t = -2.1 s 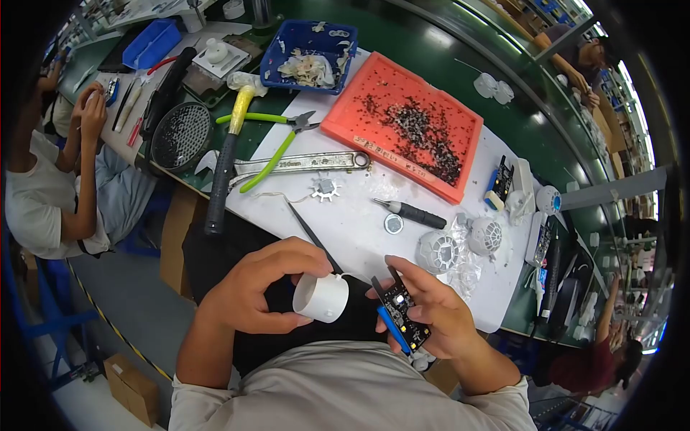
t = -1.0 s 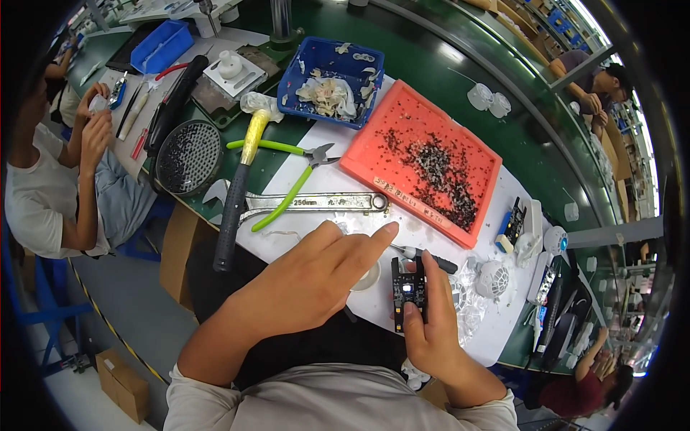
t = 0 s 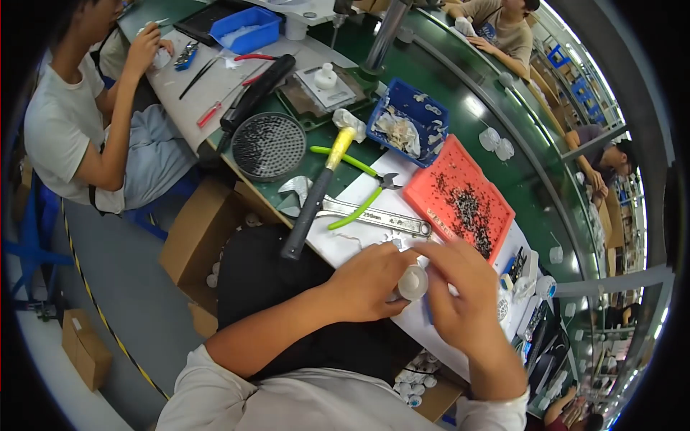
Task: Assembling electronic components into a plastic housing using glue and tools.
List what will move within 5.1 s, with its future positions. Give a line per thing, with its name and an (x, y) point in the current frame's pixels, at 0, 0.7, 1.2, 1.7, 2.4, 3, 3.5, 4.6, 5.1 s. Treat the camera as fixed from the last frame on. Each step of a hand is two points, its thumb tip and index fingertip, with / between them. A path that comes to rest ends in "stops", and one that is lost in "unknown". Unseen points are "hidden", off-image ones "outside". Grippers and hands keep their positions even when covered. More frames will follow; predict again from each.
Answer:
black circuit board with blue battery: (429, 307) (429, 307) (429, 307) (429, 307) (429, 307) (429, 307) (429, 307) (447, 297) (444, 313)
hammer with yellow and black handle: (322, 181) (446, 207) (462, 335) (518, 358) (510, 334) (455, 329) (387, 213) (336, 181) (336, 181)
left hand: (401, 302)/(418, 254) (406, 292)/(415, 261) (401, 297)/(414, 263) (402, 298)/(414, 263) (405, 299)/(415, 263) (407, 298)/(416, 262) (402, 299)/(421, 274) (403, 292)/(410, 250) (386, 289)/(401, 246)
right hand: (433, 276)/(418, 245) (440, 209)/(447, 156) (456, 339)/(456, 327) (504, 348)/(494, 347) (503, 332)/(496, 327) (443, 327)/(449, 323) (365, 191)/(389, 203) (417, 306)/(436, 285) (441, 324)/(431, 284)

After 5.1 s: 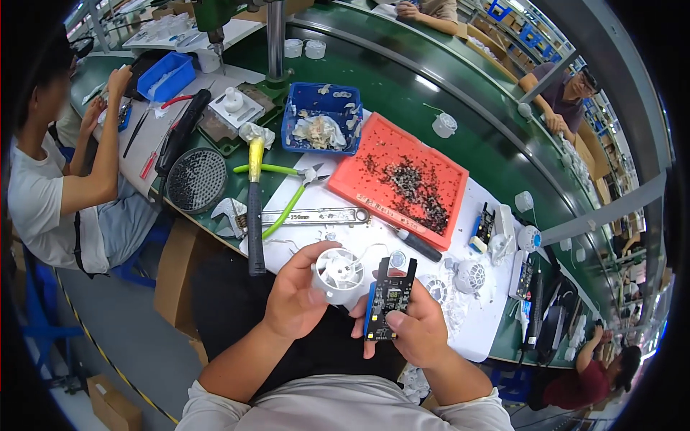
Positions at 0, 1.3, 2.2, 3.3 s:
white cylindrical fan housing: (339, 275) (358, 293) (353, 291) (361, 307)
black circuit board with blue battery: (389, 302) (390, 301) (383, 297) (371, 327)
left hand: (317, 289)/(334, 242) (354, 311)/(352, 257) (349, 312)/(345, 255) (370, 328)/(332, 295)
right hand: (391, 313)/(376, 273) (399, 319)/(393, 279) (388, 321)/(383, 287) (343, 343)/(366, 275)

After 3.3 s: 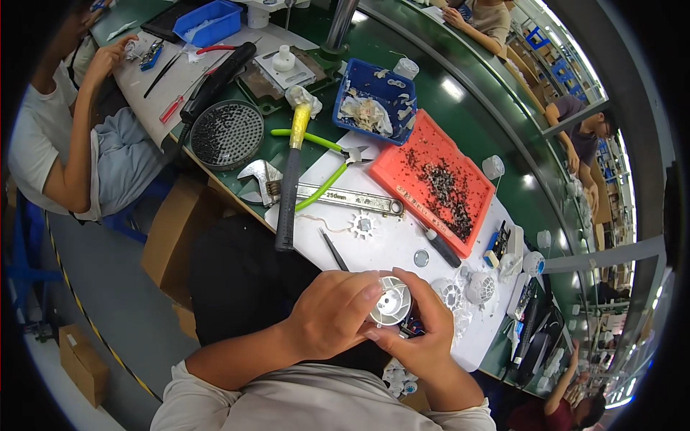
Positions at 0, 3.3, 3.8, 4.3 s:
white cylindrical fan housing: (389, 301) hidden (588, 255) (450, 322)
black circuit board with blue battery: (412, 323) (594, 365) (541, 304) (482, 334)
left hand: (390, 323)/(378, 285) (334, 310)/(338, 301) (290, 343)/(289, 340) (286, 358)/(289, 355)
right hand: (361, 335)/(395, 268) (602, 345)/(629, 312) (595, 332)/(603, 312) (572, 294)/(566, 243)

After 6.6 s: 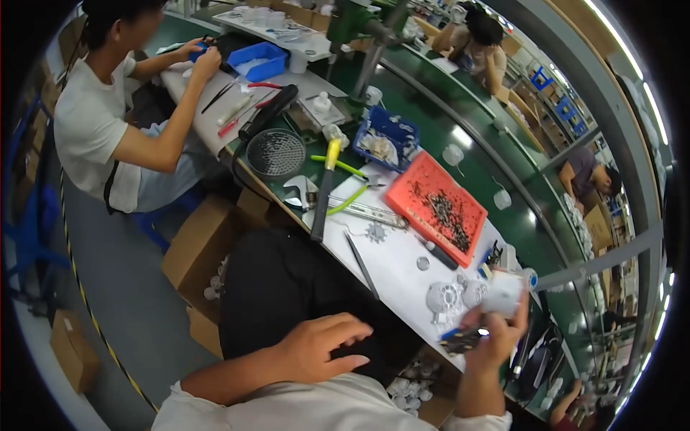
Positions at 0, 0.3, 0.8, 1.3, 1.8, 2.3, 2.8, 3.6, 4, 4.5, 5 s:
white cylindrical fan housing: (502, 294) (395, 294) (424, 357) (449, 327) (468, 350) (477, 366) (488, 345) (500, 382) (477, 375) (433, 304) (413, 277)
black circuit board with blue battery: (464, 339) (371, 329) (347, 352) (303, 357) (363, 328) (393, 286) (410, 257) (496, 338) stops
white domed grille cover with tab: (443, 298) (443, 298) (443, 298) (443, 298) (443, 298) (443, 298) (443, 298) (443, 298) (447, 294) (402, 251) (393, 239)
left hand: (361, 353)/(367, 330) (374, 350)/(372, 305) (353, 372)/(356, 333) (317, 384)/(310, 328) (354, 330)/(370, 304) (387, 296)/(396, 260) (404, 269)/(408, 235) (483, 347)/(494, 327) (440, 311)/(457, 285) (392, 274)/(402, 226) (381, 276)/(408, 246)
right hand: (446, 327)/(468, 279) (400, 312)/(400, 273) (428, 363)/(431, 321) (452, 325)/(447, 294) (467, 352)/(477, 333) (477, 367)/(492, 354) (481, 344)/(493, 336) (505, 392)/(505, 375) (469, 382)/(484, 365) (411, 313)/(451, 287) (436, 286)/(448, 269)

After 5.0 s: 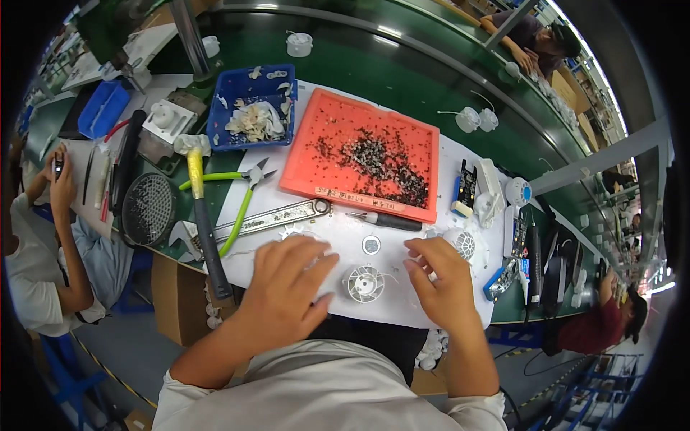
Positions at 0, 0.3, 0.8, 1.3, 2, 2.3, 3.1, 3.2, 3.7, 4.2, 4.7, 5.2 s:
white cylindrical fan housing: (364, 283) (364, 283) (364, 283) (364, 283) (364, 283) (364, 283) (364, 283) (364, 283) (364, 283) (364, 283) (364, 283) (356, 295)
white domed grille cover with tab: (312, 260) (300, 254) (300, 254) (305, 254) (415, 269) stops
gear-shaped part with white wire: (293, 232) (293, 232) (293, 232) (293, 232) (293, 232) (293, 232) (380, 316) (382, 320) (375, 322) (368, 325) (415, 301) (435, 313)
left hand: (326, 297)/(336, 257) (211, 257)/(255, 247) (149, 251)/(174, 260) (301, 282)/(301, 227) (331, 270)/(331, 219) (295, 260)/(291, 217) (383, 338)/(368, 284) (386, 344)/(368, 284) (357, 339)/(348, 297) (349, 329)/(339, 306) (337, 316)/(346, 288) (353, 319)/(374, 269)
right hand: (403, 270)/(411, 244) (416, 257)/(413, 244) (434, 296)/(434, 282) (440, 302)/(439, 293) (452, 317)/(463, 294) (432, 315)/(445, 291) (388, 339)/(411, 312) (388, 340)/(410, 311) (381, 341)/(400, 311) (374, 343)/(392, 314) (420, 322)/(428, 285) (438, 335)/(439, 293)

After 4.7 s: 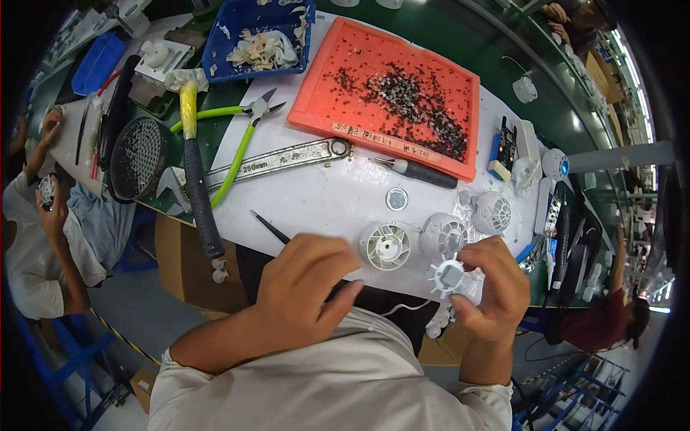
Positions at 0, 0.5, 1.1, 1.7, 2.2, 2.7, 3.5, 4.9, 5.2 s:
white cylindrical fan housing: (386, 246) (374, 261) (389, 241) (382, 232) (384, 247) stops
gear-shaped part with white wire: (447, 277) (467, 293) (457, 271) (448, 253) (446, 264) (395, 288) (412, 287) (399, 254) (403, 251)
left hand: (349, 284)/(363, 253) (367, 287)/(399, 230) (382, 264)/(412, 227) (371, 269)/(383, 207) (357, 255)/(361, 227) (356, 259)/(357, 248) (347, 269)/(367, 240) (357, 288)/(367, 278) (355, 291)/(363, 276)
right hand: (445, 299)/(460, 256) (465, 318)/(469, 266) (472, 250)/(470, 214) (468, 269)/(460, 233) (451, 284)/(450, 245) (401, 306)/(416, 267) (411, 307)/(423, 262) (397, 277)/(422, 244) (397, 276)/(423, 240)

